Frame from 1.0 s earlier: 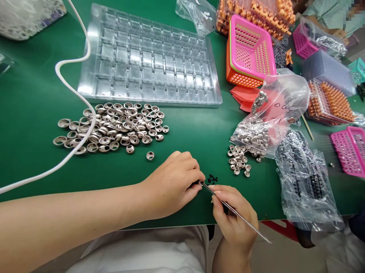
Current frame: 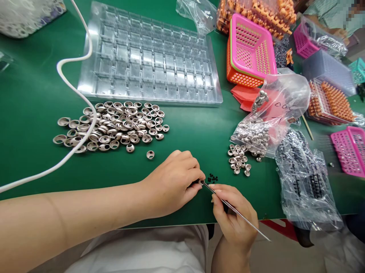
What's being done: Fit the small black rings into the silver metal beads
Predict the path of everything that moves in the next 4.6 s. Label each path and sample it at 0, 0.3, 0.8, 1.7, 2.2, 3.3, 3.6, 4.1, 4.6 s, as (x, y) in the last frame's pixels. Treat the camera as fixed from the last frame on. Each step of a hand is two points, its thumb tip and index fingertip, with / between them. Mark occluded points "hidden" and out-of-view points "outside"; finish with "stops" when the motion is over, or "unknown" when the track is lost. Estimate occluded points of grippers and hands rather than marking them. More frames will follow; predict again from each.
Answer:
metal tweezers: (236, 212) (236, 212) (256, 208) (278, 221) (258, 201) (234, 196) stops
right hand: (215, 197)/(214, 194) (215, 198)/(214, 194) (239, 201)/(254, 186) (270, 213)/(247, 200) (252, 192)/(252, 180) (250, 188)/(224, 196) (249, 188)/(224, 197) stops

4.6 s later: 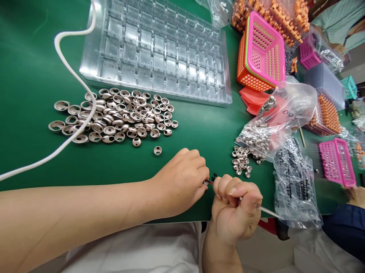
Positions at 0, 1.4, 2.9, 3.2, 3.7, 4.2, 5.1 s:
right hand: (257, 193)/(233, 199) (259, 191)/(236, 205) (241, 185)/(224, 205) (254, 184)/(235, 204) (254, 186)/(236, 205) (252, 186)/(234, 205) (255, 186)/(237, 207)

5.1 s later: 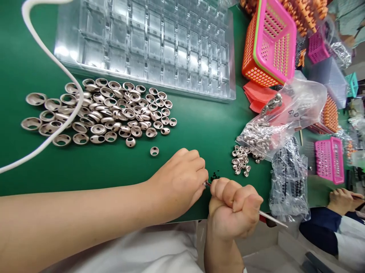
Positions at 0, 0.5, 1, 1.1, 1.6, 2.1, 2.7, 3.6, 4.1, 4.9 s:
metal tweezers: (246, 206) (257, 209) (261, 200) (255, 203) (265, 212) (274, 216) (260, 197) (252, 196) stops
right hand: (256, 192)/(236, 210) (274, 203)/(247, 209) (257, 197)/(295, 189) (256, 197)/(280, 184) (258, 204)/(265, 181) (245, 194)/(246, 187) (236, 184)/(237, 179) (229, 182)/(231, 177) stops

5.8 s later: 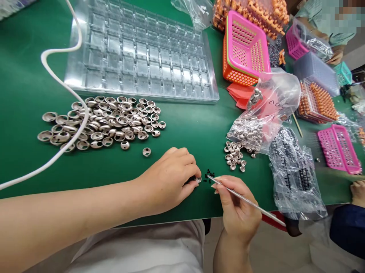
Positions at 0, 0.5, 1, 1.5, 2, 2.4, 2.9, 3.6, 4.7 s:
metal tweezers: (246, 200) (235, 204) (233, 205) (233, 206) (251, 201) (243, 185) (243, 184) (254, 203) (236, 190)
small black ring: (206, 175) (199, 179) (198, 179) (198, 179) hidden hidden hidden hidden hidden
right hand: (219, 187)/(220, 183) (210, 192)/(209, 187) (209, 191)/(206, 186) (208, 192)/(206, 186) (220, 192)/(229, 178) (225, 185)/(272, 167) (233, 194)/(251, 164) (241, 191)/(227, 181) (257, 181)/(225, 202)

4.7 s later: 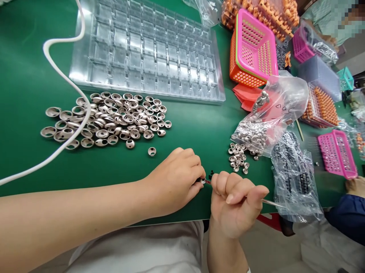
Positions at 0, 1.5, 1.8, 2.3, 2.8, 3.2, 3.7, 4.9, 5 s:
metal tweezers: (243, 194) (239, 190) (239, 189) (238, 191) (239, 191) (241, 194) (239, 193) (235, 195) (234, 194)
right hand: (266, 186)/(231, 205) (262, 179)/(234, 201) (259, 178)/(232, 200) (248, 180)/(226, 200) (244, 180)/(225, 201) (255, 185)/(229, 203) (251, 184)/(228, 203) (238, 179)/(222, 202) (238, 180)/(222, 203)

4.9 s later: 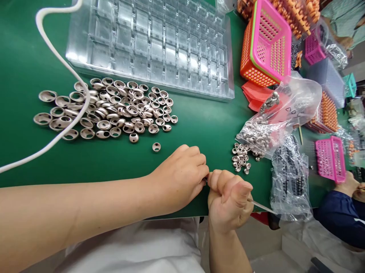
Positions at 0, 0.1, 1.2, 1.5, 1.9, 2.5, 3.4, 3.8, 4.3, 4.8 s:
metal tweezers: (241, 197) (240, 196) (247, 193) (245, 193) (244, 193) (241, 196) (250, 196) (256, 193) (258, 201) (248, 194)
right hand: (246, 183)/(226, 203) (246, 184)/(226, 203) (262, 183)/(235, 201) (259, 182)/(233, 200) (256, 181)/(232, 200) (245, 180)/(227, 201) (273, 190)/(240, 205) (284, 188)/(254, 201) (280, 193)/(246, 207) (259, 183)/(234, 202)

